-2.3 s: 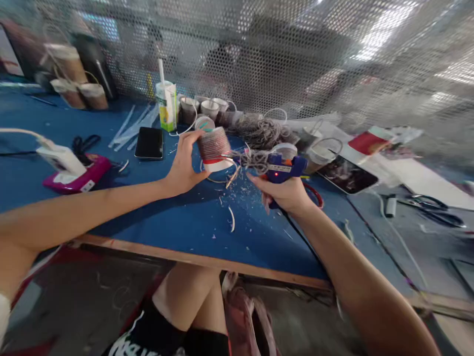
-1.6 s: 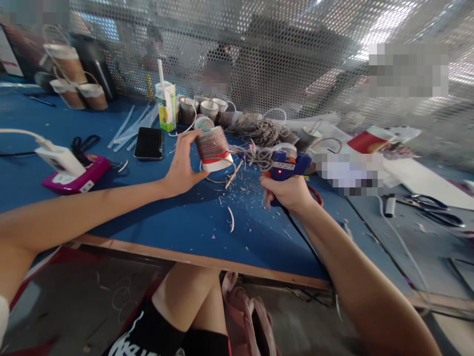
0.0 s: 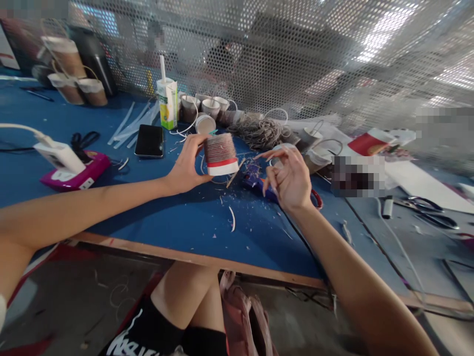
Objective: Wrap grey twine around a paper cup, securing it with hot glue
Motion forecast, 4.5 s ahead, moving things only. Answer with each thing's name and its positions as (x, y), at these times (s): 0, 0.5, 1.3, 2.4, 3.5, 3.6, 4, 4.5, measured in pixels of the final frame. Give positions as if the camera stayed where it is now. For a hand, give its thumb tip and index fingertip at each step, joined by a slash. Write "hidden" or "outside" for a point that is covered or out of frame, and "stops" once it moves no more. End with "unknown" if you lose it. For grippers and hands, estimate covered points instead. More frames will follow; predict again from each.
twine-wrapped paper cup with red stripe: (221, 154) (231, 172) (217, 152) (217, 154) stops
blue hot glue gun: (258, 185) (258, 185) (257, 182) (280, 170) (276, 171) (273, 173) (274, 168) (254, 184)
left hand: (220, 176)/(213, 139) (219, 196)/(229, 150) (217, 174)/(210, 133) (218, 172)/(210, 135) (218, 172)/(211, 135) (218, 173)/(212, 136) (217, 171)/(210, 135) (216, 176)/(212, 139)
right hand: (283, 150)/(274, 159) (234, 194)/(251, 155) (260, 197)/(263, 181) (249, 177)/(266, 193) (244, 175)/(261, 189) (241, 177)/(257, 186) (249, 169)/(264, 183) (248, 183)/(249, 169)

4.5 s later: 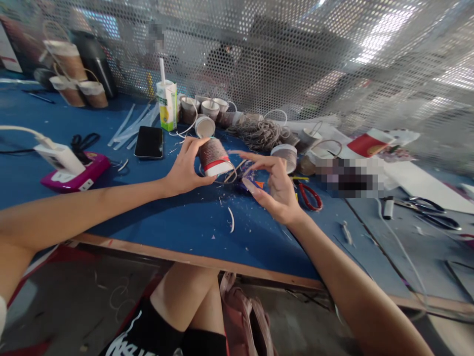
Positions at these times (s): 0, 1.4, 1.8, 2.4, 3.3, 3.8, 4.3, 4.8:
twine-wrapped paper cup with red stripe: (215, 157) (209, 149) (207, 154) (206, 148) stops
blue hot glue gun: (250, 179) (250, 179) (250, 179) (250, 179) (272, 186) (260, 166) (261, 167) (270, 170)
long translucent glue stick: hidden (125, 127) (207, 62) (330, 132) outside (460, 265) (434, 333) (362, 307)
left hand: (215, 177)/(211, 140) (214, 161)/(204, 144) (211, 157)/(199, 137) (217, 187)/(228, 162) (276, 189)/(283, 178) (299, 156)/(301, 145) (302, 160)/(313, 150) (305, 163)/(320, 151)
right hand: (247, 184)/(247, 170) (122, 90)/(120, 91) unknown

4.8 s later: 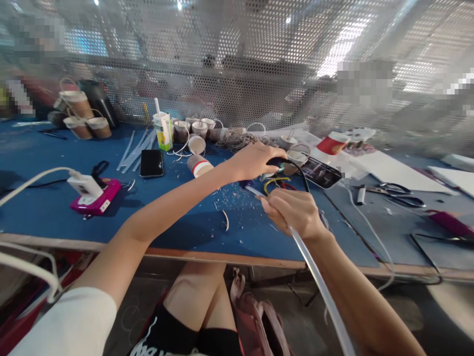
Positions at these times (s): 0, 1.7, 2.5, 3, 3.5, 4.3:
twine-wrapped paper cup with red stripe: (199, 166) (199, 166) (205, 174) (200, 164) (199, 170) (196, 169)
blue hot glue gun: (252, 176) (269, 156) hidden hidden (255, 160) (238, 160)
long translucent glue stick: (310, 262) (320, 199) hidden hidden (303, 196) (312, 221)
left hand: (276, 168)/(286, 157) (263, 157)/(272, 138) (206, 193)/(211, 161) (203, 181)/(203, 154) (207, 184)/(205, 171) (261, 182)/(284, 168)
right hand: (266, 199)/(273, 217) (264, 164)/(275, 131) unknown

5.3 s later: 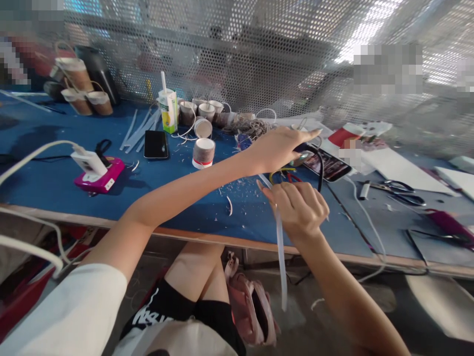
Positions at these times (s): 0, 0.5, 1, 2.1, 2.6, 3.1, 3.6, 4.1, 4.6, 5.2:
blue hot glue gun: (250, 158) (251, 164) (224, 184) (219, 181) stops
long translucent glue stick: (280, 237) (274, 252) (268, 261) (263, 254) (257, 251) (258, 256) (259, 256) (259, 256) (255, 256) (252, 256)
right hand: (258, 185)/(273, 196) (271, 209)/(271, 215) (243, 218)/(253, 224) (236, 210)/(248, 215) (233, 207)/(245, 211) (233, 208)/(245, 213) stops

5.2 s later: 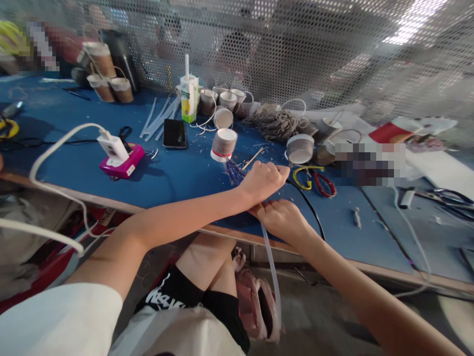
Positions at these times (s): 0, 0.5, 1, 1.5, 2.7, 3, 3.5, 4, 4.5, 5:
blue hot glue gun: (236, 175) (238, 174) (238, 174) (238, 175) (238, 174) (238, 174) (243, 180) (248, 182) (276, 180) (249, 181)
long translucent glue stick: (270, 257) (270, 259) (268, 260) (262, 260) (256, 259) (255, 258) (275, 262) (265, 246) (273, 258) (240, 246)
left hand: (271, 170)/(274, 169) (272, 170)/(273, 171) (273, 171)/(277, 173) (273, 172)/(277, 174) (272, 171)/(277, 173) (274, 172)/(278, 173) (285, 184)/(285, 182) (279, 186)/(286, 170) (283, 204)/(260, 196) (258, 213)/(253, 226)
right hand: (251, 205)/(262, 214) (256, 205)/(263, 215) (258, 204)/(263, 216) (260, 206)/(259, 214) (263, 210)/(258, 213) (263, 210)/(259, 214) (305, 223)/(294, 218) (283, 188)/(286, 175) (295, 194)/(298, 192) (261, 192)/(258, 175)

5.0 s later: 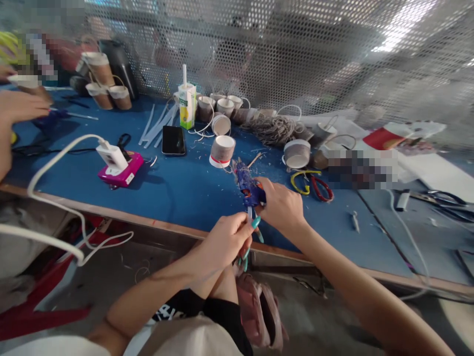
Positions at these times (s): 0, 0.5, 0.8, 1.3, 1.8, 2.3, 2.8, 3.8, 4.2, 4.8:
blue hot glue gun: (248, 187) (232, 190) (230, 187) (231, 185) (230, 185) (230, 184) (230, 184) (232, 185) (237, 188) (232, 186)
long translucent glue stick: (241, 255) (222, 265) (220, 264) (216, 263) (215, 263) (213, 260) (211, 262) (212, 259) (222, 263) (230, 262)
left hand: (257, 221)/(253, 234) (240, 212)/(239, 227) (238, 208)/(238, 224) (237, 206)/(236, 221) (236, 205)/(236, 218) (236, 204)/(235, 218) (236, 204)/(235, 217) (239, 206)/(236, 220) (246, 212)/(243, 228) (245, 212)/(241, 223)
right hand: (260, 198)/(256, 181) (239, 199)/(238, 189) (236, 195)/(238, 187) (235, 191)/(237, 187) (234, 191)/(237, 186) (236, 192)/(236, 186) (233, 192)/(236, 187) (237, 194)/(240, 186) (245, 194)/(243, 185) (242, 189)/(241, 185)

